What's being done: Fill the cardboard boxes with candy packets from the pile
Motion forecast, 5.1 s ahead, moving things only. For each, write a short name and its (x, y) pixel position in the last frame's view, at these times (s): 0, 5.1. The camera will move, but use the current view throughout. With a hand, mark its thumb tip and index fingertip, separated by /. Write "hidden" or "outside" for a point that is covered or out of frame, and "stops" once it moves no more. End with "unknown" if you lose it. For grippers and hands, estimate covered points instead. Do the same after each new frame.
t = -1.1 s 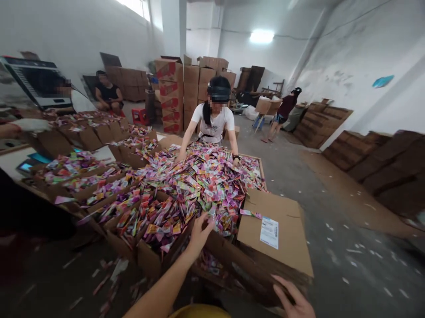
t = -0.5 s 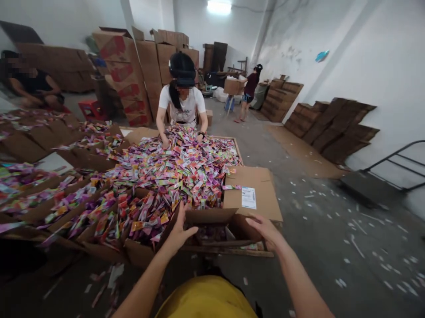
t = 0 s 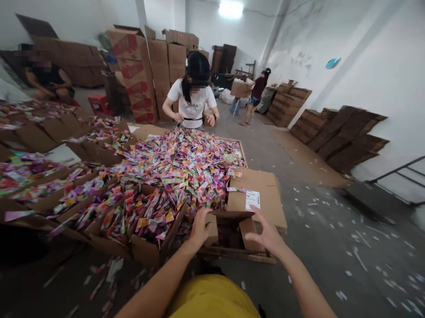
open cardboard box: (231, 233) (208, 239)
left hand: (208, 225)/(212, 213) (205, 252)/(173, 238)
right hand: (244, 234)/(249, 209) (205, 205)/(197, 207)

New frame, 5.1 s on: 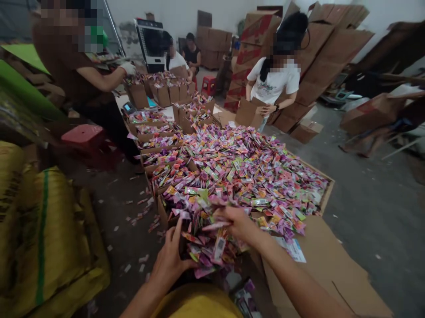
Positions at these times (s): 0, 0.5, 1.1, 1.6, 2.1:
open cardboard box: (205, 254) (218, 251) (214, 246) (211, 246) (209, 245)
handful of candy packets: (216, 225) (248, 216) (222, 230) (249, 207) (201, 235)
left hand: (194, 262)/(181, 221) (214, 243)/(214, 236) (213, 243)/(215, 232) (194, 228)/(201, 227) (186, 229)/(190, 218)
right hand: (224, 223)/(215, 218) (253, 208)/(251, 202) (229, 244)/(230, 220) (259, 203)/(259, 198) (204, 247)/(204, 246)

